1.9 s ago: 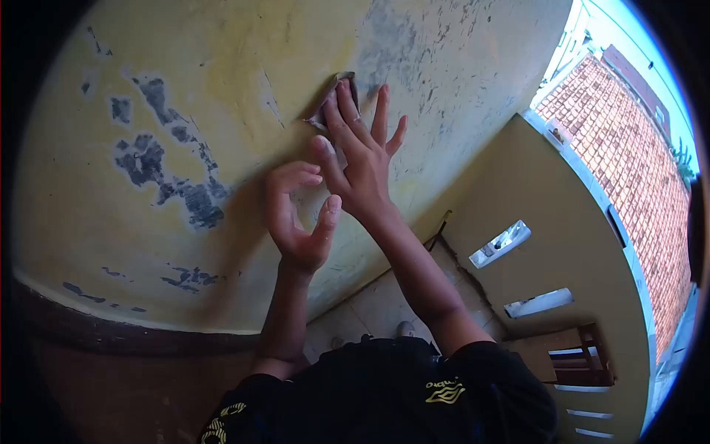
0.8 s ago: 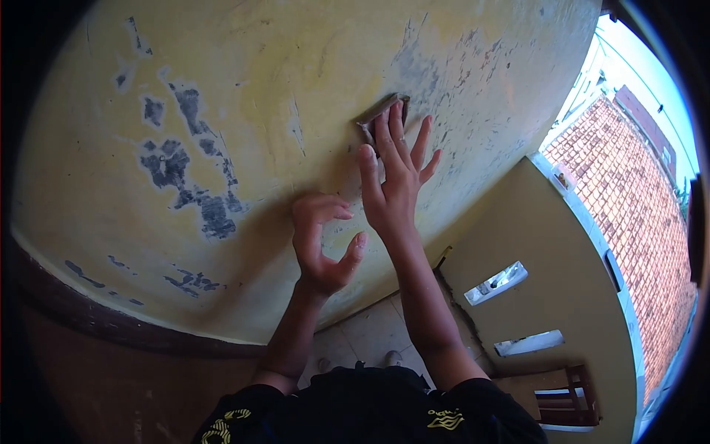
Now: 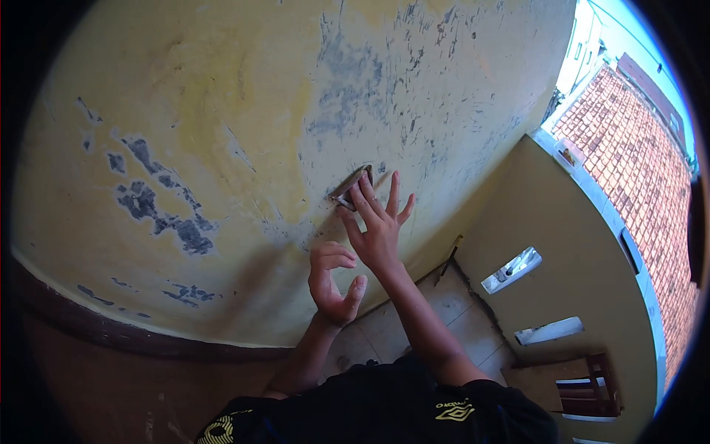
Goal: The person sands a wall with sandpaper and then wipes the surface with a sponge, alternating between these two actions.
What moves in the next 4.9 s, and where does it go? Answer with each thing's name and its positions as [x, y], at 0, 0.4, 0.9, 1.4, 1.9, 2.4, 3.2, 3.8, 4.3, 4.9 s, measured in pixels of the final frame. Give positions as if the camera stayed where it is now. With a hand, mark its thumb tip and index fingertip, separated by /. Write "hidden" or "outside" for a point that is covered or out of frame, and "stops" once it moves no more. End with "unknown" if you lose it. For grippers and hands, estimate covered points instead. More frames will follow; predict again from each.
folded grey sandpaper: [353, 188] [409, 223] [439, 256] [473, 249] [470, 242] [438, 239] [405, 249] [426, 244] [424, 247] [421, 251]
orange-yellow sponge: [568, 157] [568, 157] [568, 157] [568, 157] hidden hidden hidden hidden [452, 227] [440, 214]
left hand: [363, 276]/[350, 263] [381, 286]/[364, 272] [438, 270]/[431, 254] [467, 254]/[467, 240] [468, 249]/[463, 232] [434, 246]/[430, 229] [401, 258]/[394, 241] [418, 249]/[415, 236] [423, 246]/[420, 233] [421, 262]/[414, 243]
right hand: [348, 211]/[353, 183] [426, 234]/[414, 216] [454, 253]/[438, 250] [499, 242]/[489, 234] [558, 154]/[561, 145] [559, 145]/[561, 147] [569, 139]/[567, 141] [557, 121]/[559, 125] [438, 230]/[440, 220] [422, 206]/[427, 211]

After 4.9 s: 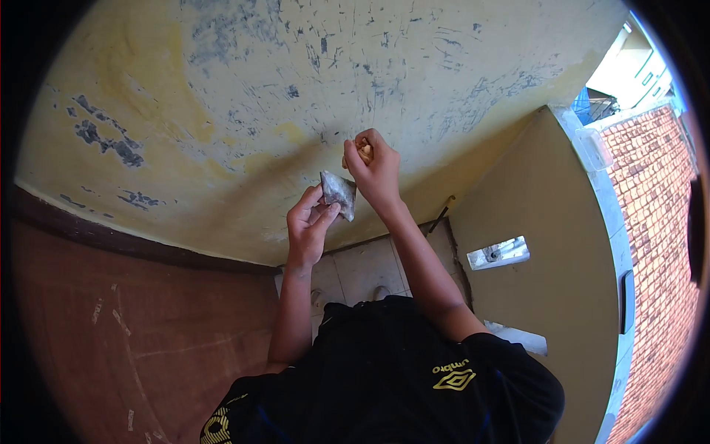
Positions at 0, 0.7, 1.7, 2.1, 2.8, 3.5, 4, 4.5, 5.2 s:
folded grey sandpaper: [338, 193] [318, 186] [194, 173] [195, 170] [176, 182] [167, 166] [166, 170] [175, 175] [233, 215]
orange-yellow sponge: [362, 154] [333, 180] outside [227, 18] [192, 71] [253, 84] [231, 67] [291, 67] [324, 235]
left hand: [334, 205]/[333, 182] [325, 205]/[325, 184] [191, 188]/[192, 182] [187, 186]/[185, 166] [168, 199]/[166, 183] [157, 183]/[155, 168] [155, 190]/[155, 174] [163, 193]/[165, 179] [219, 225]/[222, 216]
right hand: [348, 142]/[356, 149] [323, 167]/[332, 170] [248, 1]/outside [240, 18]/[244, 1] [205, 77]/[197, 62] [263, 89]/[254, 78] [245, 73]/[234, 68] [291, 70]/[289, 59] [317, 236]/[322, 229]

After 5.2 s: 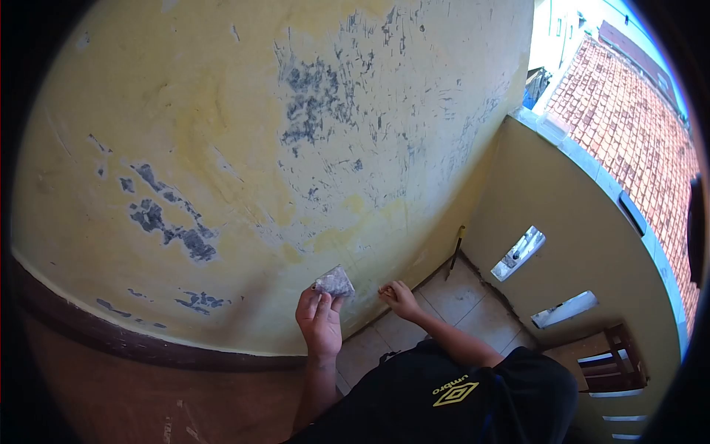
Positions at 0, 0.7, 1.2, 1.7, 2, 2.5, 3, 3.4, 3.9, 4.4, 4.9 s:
folded grey sandpaper: [334, 283] [454, 246] [476, 232] [438, 209] [360, 221] [305, 189] [288, 146] [294, 146] [295, 157] [296, 168] [271, 135]
orange-yellow sponge: [387, 292] [541, 197] [553, 124] stops
left hand: [322, 296]/[321, 287] [440, 246]/[444, 236] [466, 234]/[468, 224] [427, 213]/[425, 202] [372, 237]/[362, 224] [357, 205]/[312, 187] [352, 162]/[293, 141] [358, 163]/[300, 143] unknown
right hand: [381, 295]/[384, 287] [542, 196]/[546, 188] [551, 123]/[554, 116] [466, 205]/[463, 203] [429, 237]/[423, 231] [360, 133]/[363, 92] [359, 129]/[360, 95] [371, 130]/[374, 92] [368, 136]/[372, 93] [365, 134]/[366, 94] [364, 136]/[366, 91]

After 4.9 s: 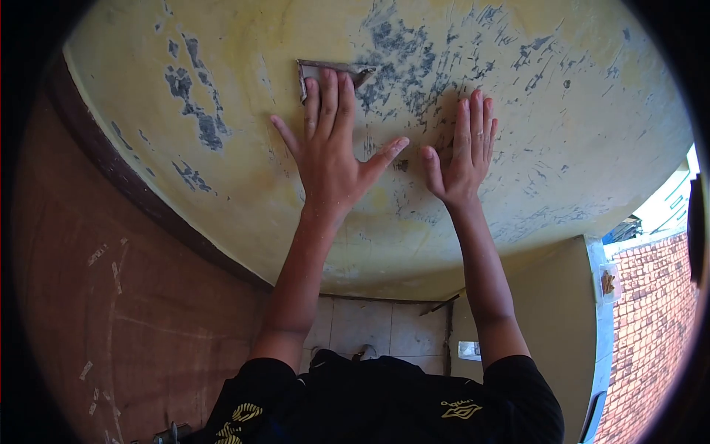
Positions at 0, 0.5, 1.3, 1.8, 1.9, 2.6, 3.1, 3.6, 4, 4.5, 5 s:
folded grey sandpaper: [330, 77] [345, 148] [350, 146] [354, 143] [356, 149] [369, 93] [384, 82] [401, 71] [396, 81] [400, 63] [393, 74]
left hand: [404, 144]/[341, 79] [402, 197]/[351, 142] [401, 196]/[359, 147] [397, 196]/[357, 146] [397, 199]/[361, 150] [415, 156]/[380, 98] unknown
right hand: [425, 143]/[461, 100] [425, 140]/[464, 96] [442, 140]/[468, 102] [438, 171]/[465, 141] [431, 182]/[458, 154] [401, 179]/[454, 155] [414, 189]/[456, 160] [431, 190]/[464, 160] [426, 193]/[459, 163] stops

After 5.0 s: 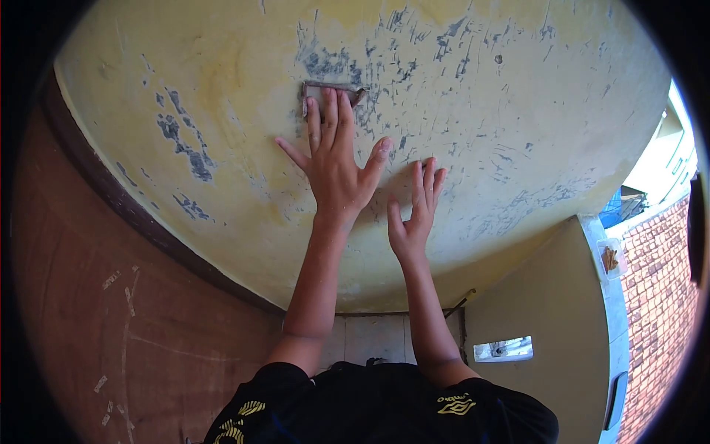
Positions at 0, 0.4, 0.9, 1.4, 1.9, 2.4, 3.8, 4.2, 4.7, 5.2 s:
folded grey sandpaper: [331, 94] [332, 93] [347, 159] [330, 106] [327, 108] [324, 169] [319, 167] [340, 160] [325, 135] [295, 122]
left hand: [392, 141]/[340, 95] [399, 148]/[343, 99] [396, 199]/[352, 160] [389, 157]/[339, 111] [387, 154]/[340, 107] [370, 202]/[330, 168] [360, 202]/[328, 170] [360, 200]/[339, 160] [340, 185]/[333, 144] [338, 184]/[305, 127]

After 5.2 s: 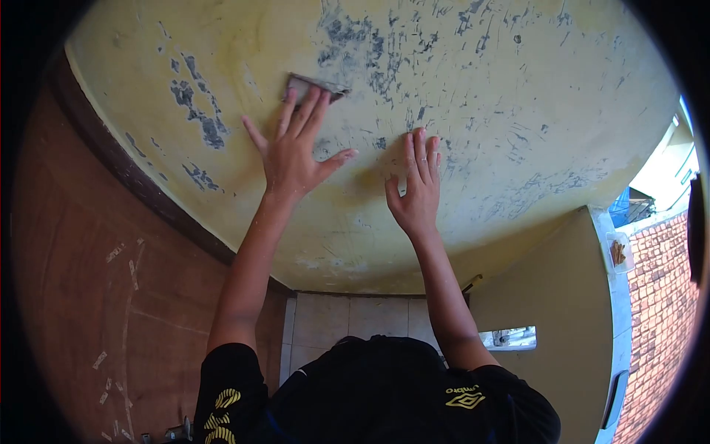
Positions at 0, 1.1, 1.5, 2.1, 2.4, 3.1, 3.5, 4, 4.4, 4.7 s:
folded grey sandpaper: [313, 89] [373, 117] [313, 77] [319, 111] [331, 142] [346, 106] [341, 105] [309, 97] [347, 108] [348, 107]
left hand: [354, 152]/[324, 94] [367, 160]/[375, 130] [356, 117]/[344, 82] [369, 157]/[323, 118] [373, 186]/[334, 146] [389, 157]/[347, 109] [374, 164]/[340, 108] [360, 152]/[326, 100] [370, 166]/[351, 115] [365, 149]/[350, 113]
right hand: [398, 177]/[410, 135] [398, 180]/[411, 135] [405, 181]/[413, 138] [408, 183]/[415, 142] [400, 181]/[412, 140] [381, 176]/[411, 141] [378, 172]/[411, 142] unknown

